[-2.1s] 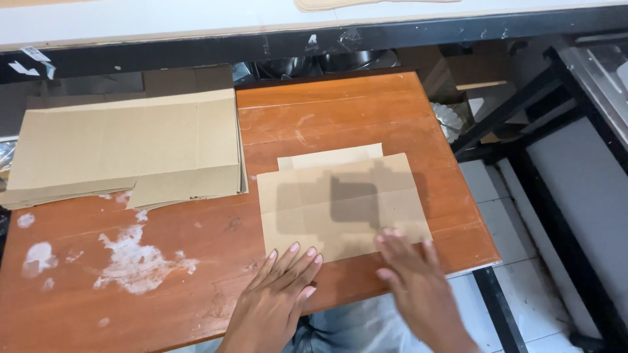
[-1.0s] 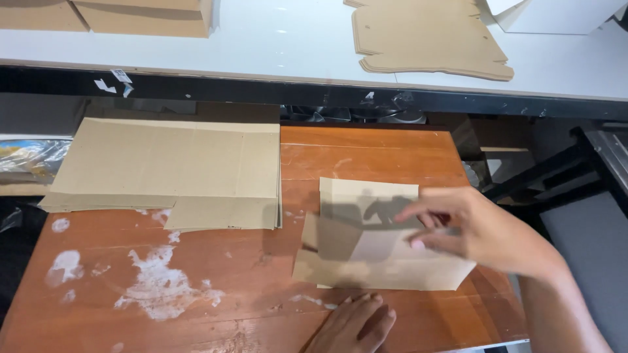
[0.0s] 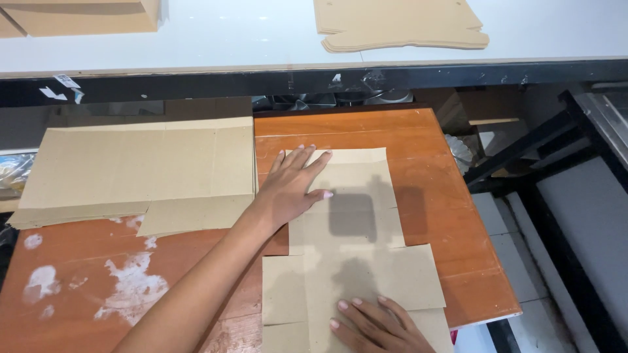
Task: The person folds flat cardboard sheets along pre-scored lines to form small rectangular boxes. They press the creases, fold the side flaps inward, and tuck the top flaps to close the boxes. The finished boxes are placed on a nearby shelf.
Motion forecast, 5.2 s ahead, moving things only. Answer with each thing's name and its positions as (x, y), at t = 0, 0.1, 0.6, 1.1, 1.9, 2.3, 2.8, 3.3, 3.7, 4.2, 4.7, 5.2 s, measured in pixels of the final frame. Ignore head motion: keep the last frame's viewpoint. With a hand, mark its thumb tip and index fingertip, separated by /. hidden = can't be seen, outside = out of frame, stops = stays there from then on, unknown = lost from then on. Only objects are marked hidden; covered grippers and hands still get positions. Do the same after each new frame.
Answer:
brown cardboard box blank: (351, 253) (350, 252) (349, 255) (354, 253) (354, 261) (354, 259) (361, 254) (361, 280) (361, 280) (363, 277) (358, 278) (357, 281)
left hand: (331, 192)/(330, 153) (330, 192)/(327, 149) (325, 195)/(325, 173) (328, 193)/(325, 172) (330, 202)/(317, 172) (324, 205)/(313, 175) (359, 322)/(355, 275) (354, 322)/(342, 282) (343, 306)/(328, 262) (331, 296)/(322, 257) (356, 285)/(333, 237) (336, 260)/(318, 218)
right hand: (354, 349)/(335, 323) (354, 351)/(337, 323) (314, 204)/(324, 166) (362, 189)/(370, 163) (341, 188)/(358, 171) (366, 177)/(366, 164) (349, 156)/(351, 157) (385, 238)/(370, 218) (354, 277)/(369, 243) (327, 250)/(333, 201) (376, 237)/(382, 197) (375, 236)/(383, 198)

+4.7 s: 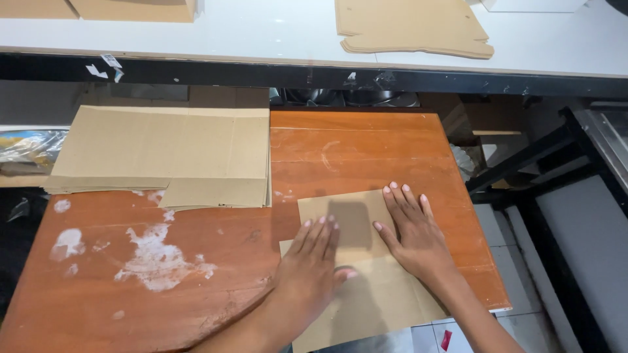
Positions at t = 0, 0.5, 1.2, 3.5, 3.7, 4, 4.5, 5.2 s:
brown cardboard box blank: (359, 263) (358, 265) (356, 266) (343, 209) stops
left hand: (356, 270)/(338, 224) (339, 244)/(326, 204) (308, 337)/(298, 287) (349, 333)/(359, 293) (316, 322)/(357, 296) (314, 312)/(345, 297) (333, 266)/(337, 243) (331, 275)/(335, 242)
right hand: (378, 225)/(386, 190) (377, 225)/(387, 191) (360, 239)/(347, 190) unknown

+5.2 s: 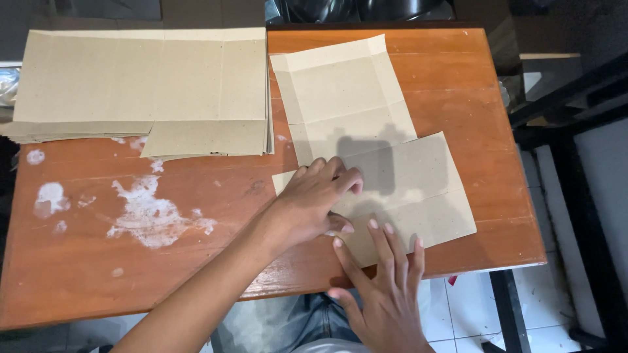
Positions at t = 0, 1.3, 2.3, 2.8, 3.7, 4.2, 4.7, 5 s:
brown cardboard box blank: (361, 157) (366, 157) (372, 160) (365, 162) (369, 165) (374, 161) (376, 156) (370, 157)
left hand: (348, 231)/(352, 195) (345, 227)/(358, 203) (366, 255)/(352, 218) (362, 253)/(352, 228) (373, 271)/(357, 232) (328, 202)/(306, 153) (348, 201)/(334, 159) (348, 206)/(333, 172)
right hand: (332, 293)/(335, 244) (368, 274)/(363, 238) (348, 231)/(339, 185) (329, 236)/(322, 193) (350, 234)/(337, 226) (341, 174)/(318, 109) (343, 159)/(334, 118) (323, 183)/(308, 136)

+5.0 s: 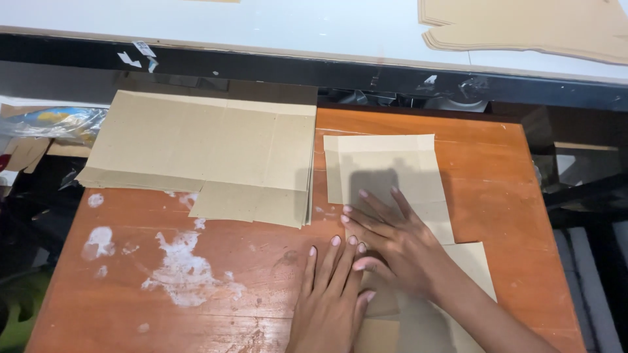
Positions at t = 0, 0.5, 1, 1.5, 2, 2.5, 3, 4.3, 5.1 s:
brown cardboard box blank: (402, 245) (397, 246) (400, 255) (402, 254) (407, 270) (413, 259) (410, 262) (400, 268) (404, 275)
left hand: (374, 291)/(363, 253) (362, 293)/(355, 257) (362, 296)/(357, 262) (363, 298)/(355, 272) (364, 309)/(361, 275) (385, 269)/(353, 213) (388, 275)/(361, 226) (388, 278)/(356, 234) (386, 277)/(356, 235)
right hand: (352, 264)/(343, 217) (350, 279)/(338, 228) (353, 275)/(343, 226) (350, 247)/(349, 202) (376, 266)/(363, 261) (377, 207)/(376, 170) (369, 219)/(360, 181) (351, 239)/(342, 206) (360, 236)/(350, 202)

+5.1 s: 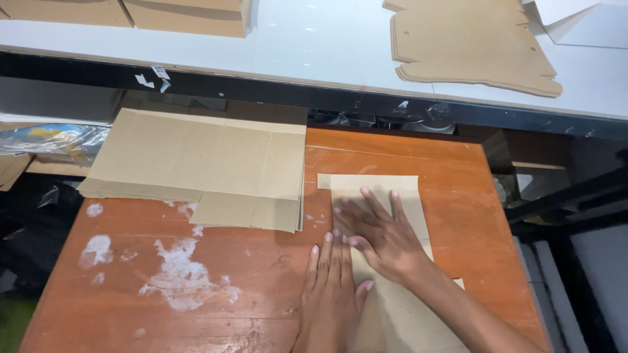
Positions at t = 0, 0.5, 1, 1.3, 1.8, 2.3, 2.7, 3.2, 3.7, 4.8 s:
brown cardboard box blank: (388, 275) (391, 276) (391, 269) (392, 258) (385, 256) (384, 267) (380, 271) (386, 276) (385, 278) (386, 281)
left hand: (372, 278)/(344, 240) (378, 251)/(353, 214) (362, 216)/(332, 174) (357, 209)/(328, 169) (374, 234)/(354, 197) (372, 248)/(357, 213) (372, 253)/(367, 211) (379, 258)/(358, 216) (377, 258)/(359, 216) (396, 239)/(389, 205)
right hand: (348, 240)/(339, 211) (368, 188)/(366, 161) (372, 187)/(369, 164) (370, 187)/(365, 166) (355, 199)/(339, 180) (348, 192)/(335, 178) (327, 222)/(334, 187) (330, 213)/(333, 184) (321, 207)/(338, 180) (416, 208)/(401, 186)

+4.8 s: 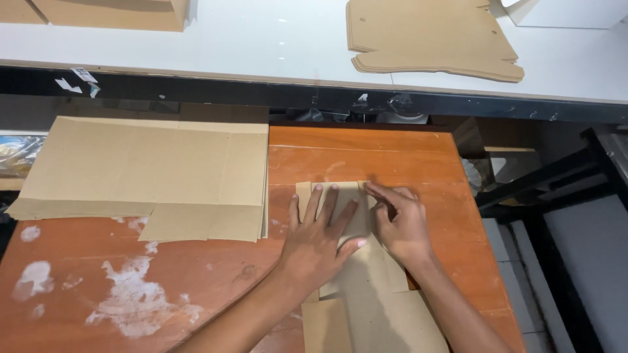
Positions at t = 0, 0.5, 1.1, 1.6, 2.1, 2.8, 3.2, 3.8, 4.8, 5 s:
left hand: (363, 240)/(355, 204) (361, 224)/(360, 196) (361, 222)/(358, 195) (359, 221)/(358, 190) (349, 221)/(372, 195) (351, 215)/(360, 201) (366, 232)/(360, 204) (374, 246)/(381, 221) (372, 244)/(380, 221) (369, 244)/(380, 219)
right hand: (382, 205)/(367, 184) (375, 198)/(364, 180) (360, 201)/(363, 186) (379, 237)/(382, 202) (352, 249)/(353, 223) (366, 261)/(369, 231) (374, 286)/(394, 244) (364, 294)/(365, 270) (368, 288)/(375, 247) (375, 306)/(379, 265)

